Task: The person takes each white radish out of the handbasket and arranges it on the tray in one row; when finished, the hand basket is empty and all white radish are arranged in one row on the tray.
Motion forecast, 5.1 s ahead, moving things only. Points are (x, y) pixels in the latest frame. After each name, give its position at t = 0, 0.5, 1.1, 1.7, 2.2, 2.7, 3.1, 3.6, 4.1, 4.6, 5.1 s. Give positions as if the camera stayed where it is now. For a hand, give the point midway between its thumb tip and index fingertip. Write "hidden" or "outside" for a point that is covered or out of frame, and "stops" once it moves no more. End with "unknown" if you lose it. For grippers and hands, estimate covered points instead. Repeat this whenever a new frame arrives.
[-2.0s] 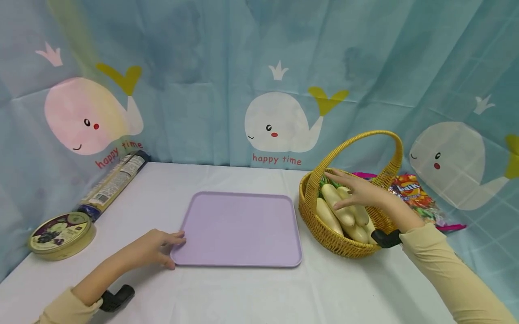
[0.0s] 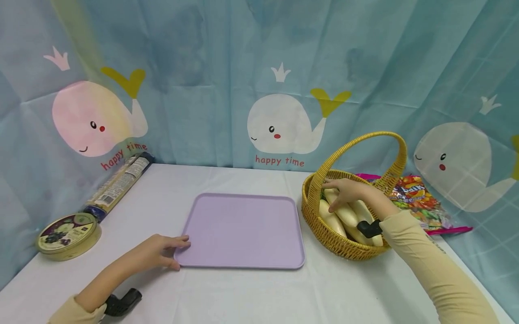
white radish with green top: (342, 209) (343, 210) (342, 209) (345, 207) (351, 210) (355, 216) (358, 225) (361, 235) (366, 253) (328, 248) (273, 222)
right hand: (321, 200) (321, 205) (324, 203) (327, 197) (333, 197) (337, 200) (338, 208) (342, 221) (345, 238) (306, 236) (252, 210)

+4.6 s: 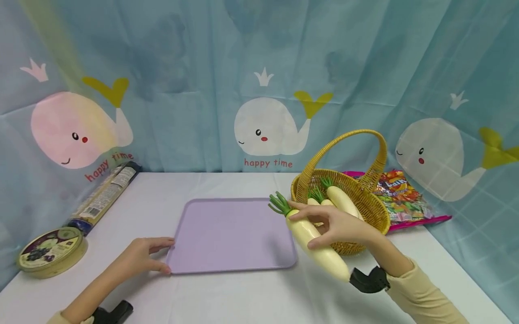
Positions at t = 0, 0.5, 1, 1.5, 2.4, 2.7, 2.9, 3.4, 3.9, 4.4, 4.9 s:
white radish with green top: (316, 244) (262, 223) (219, 215) (198, 222) (191, 233) (189, 236) stops
right hand: (295, 234) (241, 212) (202, 202) (181, 209) (174, 220) (171, 223) (170, 224) (170, 225) (170, 226) (179, 219) (237, 215)

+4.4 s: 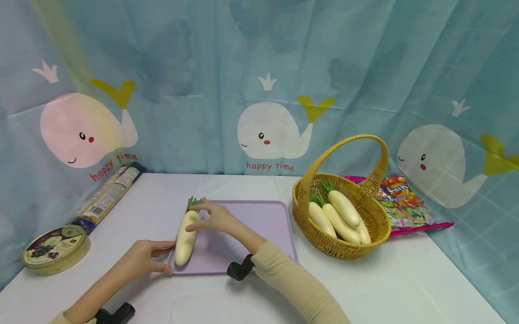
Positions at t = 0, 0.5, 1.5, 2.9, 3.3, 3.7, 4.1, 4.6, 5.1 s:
right hand: (181, 220) (239, 216) (328, 190) (326, 194) (328, 197) (328, 199) (329, 199) (331, 197) (333, 193)

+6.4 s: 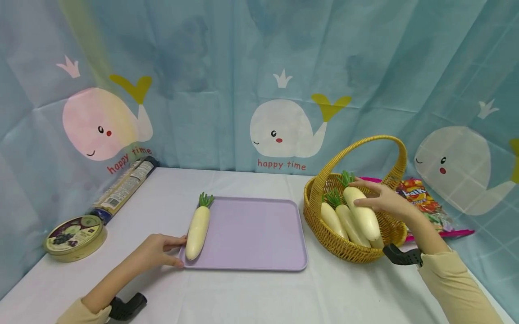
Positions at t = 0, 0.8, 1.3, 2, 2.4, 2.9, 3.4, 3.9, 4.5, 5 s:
white radish with green top: (362, 213) (363, 228) (365, 237) (370, 257) (371, 272) (348, 275) (311, 257) (288, 235) (257, 225) (237, 231)
right hand: (349, 195) (350, 207) (351, 215) (353, 234) (351, 246) (327, 252) (291, 236) (271, 216) (244, 208) (224, 213)

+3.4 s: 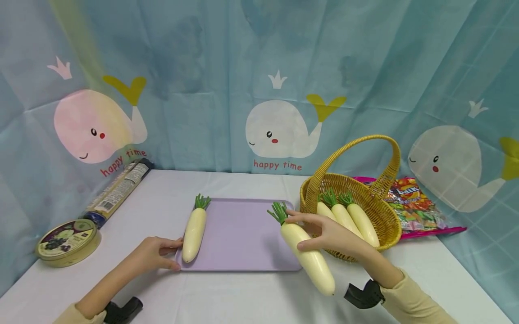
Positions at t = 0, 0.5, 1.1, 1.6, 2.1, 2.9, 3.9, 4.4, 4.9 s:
white radish with green top: (307, 257) (285, 235) (254, 226) (233, 233) (223, 235) (220, 237) (218, 236) (223, 235) (223, 235)
right hand: (287, 236) (267, 217) (240, 209) (220, 214) (209, 217) (207, 220) (205, 219) (209, 215) (234, 212)

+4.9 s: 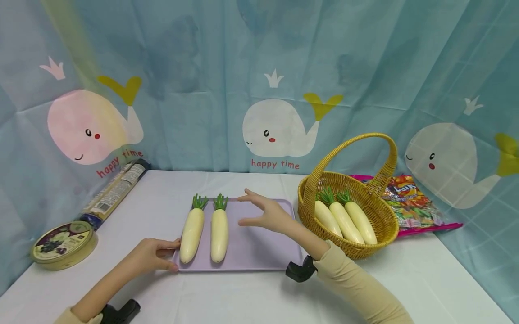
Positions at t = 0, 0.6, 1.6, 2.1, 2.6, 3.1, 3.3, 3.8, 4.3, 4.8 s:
right hand: (232, 212) (298, 211) (319, 182) (313, 192) (312, 202) (310, 212) stops

